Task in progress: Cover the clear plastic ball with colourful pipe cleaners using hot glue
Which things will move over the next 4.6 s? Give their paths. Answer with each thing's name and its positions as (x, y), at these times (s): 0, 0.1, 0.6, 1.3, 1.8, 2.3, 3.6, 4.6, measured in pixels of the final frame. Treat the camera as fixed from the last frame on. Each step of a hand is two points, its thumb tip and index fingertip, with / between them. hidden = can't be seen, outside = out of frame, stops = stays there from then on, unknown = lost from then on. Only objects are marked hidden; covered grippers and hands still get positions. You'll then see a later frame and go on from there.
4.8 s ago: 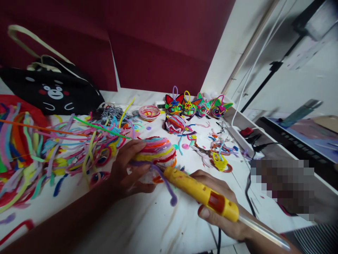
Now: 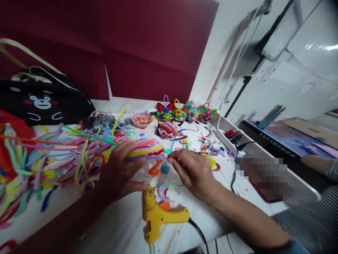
clear plastic ball with pipe cleaner stripes: (145, 159) (146, 160) (148, 162) (151, 163) (153, 166) (152, 170) (160, 161) (159, 162)
left hand: (149, 172)/(145, 164) (149, 173)/(146, 165) (151, 179)/(145, 165) (152, 183)/(147, 165) (153, 186)/(146, 162) (158, 190)/(148, 160) (155, 182)/(148, 150) (145, 171)/(142, 140)
right hand: (169, 160)/(167, 163) (170, 158)/(168, 162) (165, 157)/(169, 161) (168, 157)/(171, 163) (168, 166)/(174, 156) (172, 167)/(169, 152) (169, 160)/(169, 149) (168, 162)/(169, 149)

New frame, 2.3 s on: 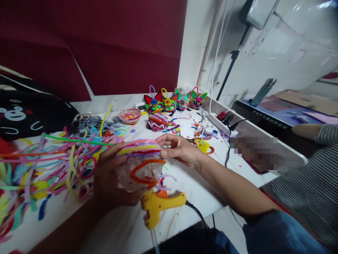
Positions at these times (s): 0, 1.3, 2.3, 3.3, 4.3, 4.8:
clear plastic ball with pipe cleaner stripes: (139, 164) (149, 154) (146, 156) (146, 148) (169, 121) (179, 112)
left hand: (149, 182)/(131, 155) (146, 175)/(133, 145) (132, 167)/(123, 136) (132, 142)/(120, 135) unknown
right hand: (158, 158)/(157, 144) (156, 152)/(158, 141) (155, 154)/(157, 141) (158, 140)/(156, 141) (189, 120)/(174, 119) (194, 121)/(186, 106)

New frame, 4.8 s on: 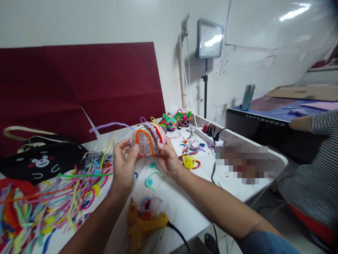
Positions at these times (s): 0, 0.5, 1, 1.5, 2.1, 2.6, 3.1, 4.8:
clear plastic ball with pipe cleaner stripes: (148, 140) (140, 149) (135, 163) (135, 164) (135, 164) (134, 164) (133, 164) (138, 162)
left hand: (138, 144)/(129, 142) (140, 153)/(124, 146) (137, 172)/(125, 155) (137, 174)/(122, 158) (140, 175)/(124, 157) (140, 177)/(123, 158) unknown
right hand: (156, 145)/(156, 133) (146, 158)/(148, 138) (141, 174)/(144, 149) (141, 176)/(144, 148) (139, 178)/(142, 147) (140, 180)/(140, 148) (140, 182)/(140, 149) (134, 173)/(142, 145)

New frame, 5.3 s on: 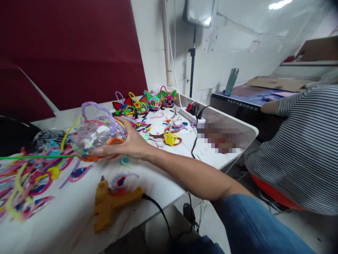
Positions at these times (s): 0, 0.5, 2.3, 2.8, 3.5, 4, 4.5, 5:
clear plastic ball with pipe cleaner stripes: (98, 138) (89, 143) (73, 156) (78, 155) (73, 157) (87, 165) (85, 167) (96, 150)
right hand: (87, 154)/(107, 118) (81, 166)/(93, 122) (77, 165)/(14, 187) unknown

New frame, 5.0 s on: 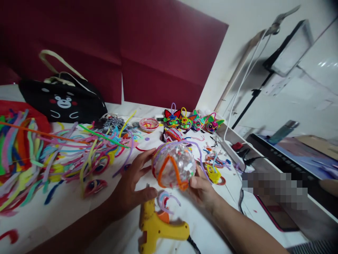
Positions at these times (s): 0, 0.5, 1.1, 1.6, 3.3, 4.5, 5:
yellow hot glue gun: (157, 229) (157, 229) (157, 229) (157, 229) (157, 229) (150, 223) (159, 217)
clear plastic ball with pipe cleaner stripes: (173, 166) (178, 158) (167, 172) (161, 181) hidden (143, 158) (142, 157)
pipe cleaner eye decoration: (167, 202) (167, 202) (167, 202) hidden (167, 201) (188, 169) (188, 169)
left hand: (155, 191)/(154, 152) (152, 171)/(152, 151) (148, 193)/(150, 148) (162, 210)/(156, 153) unknown
right hand: (186, 184)/(175, 152) (198, 156)/(175, 149) (173, 200)/(176, 153) (163, 213)/(173, 159) (165, 207)/(162, 207) (161, 250)/(151, 205) (169, 231)/(164, 214)

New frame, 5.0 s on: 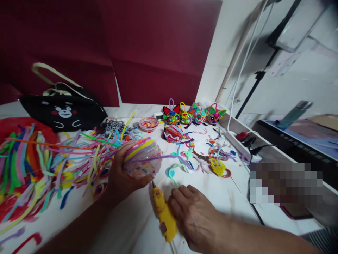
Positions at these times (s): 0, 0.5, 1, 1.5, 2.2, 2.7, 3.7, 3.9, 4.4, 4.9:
yellow hot glue gun: (165, 214) (191, 206) (188, 204) (190, 203) (187, 200) (194, 193) (186, 206) (182, 211) (176, 206) (173, 205)
clear plastic ball with pipe cleaner stripes: (142, 159) (145, 160) (149, 164) (151, 165) (153, 165) (153, 167) (156, 172) stops
left hand: (152, 172)/(134, 146) (154, 172)/(142, 146) (157, 176)/(147, 150) (155, 176)/(152, 154) (155, 177)/(155, 156) (156, 179)/(153, 153) (161, 186)/(153, 156) (160, 184)/(154, 155) (158, 183)/(153, 154) (158, 184)/(156, 155)
right hand: (176, 226)/(170, 210) (196, 221)/(182, 197) (186, 211)/(178, 197) (186, 212)/(180, 200) (184, 213)/(185, 208) (189, 206)/(181, 195) (177, 218)/(177, 203) (175, 220)/(175, 208) (172, 213)/(171, 206) (170, 213)/(172, 209)

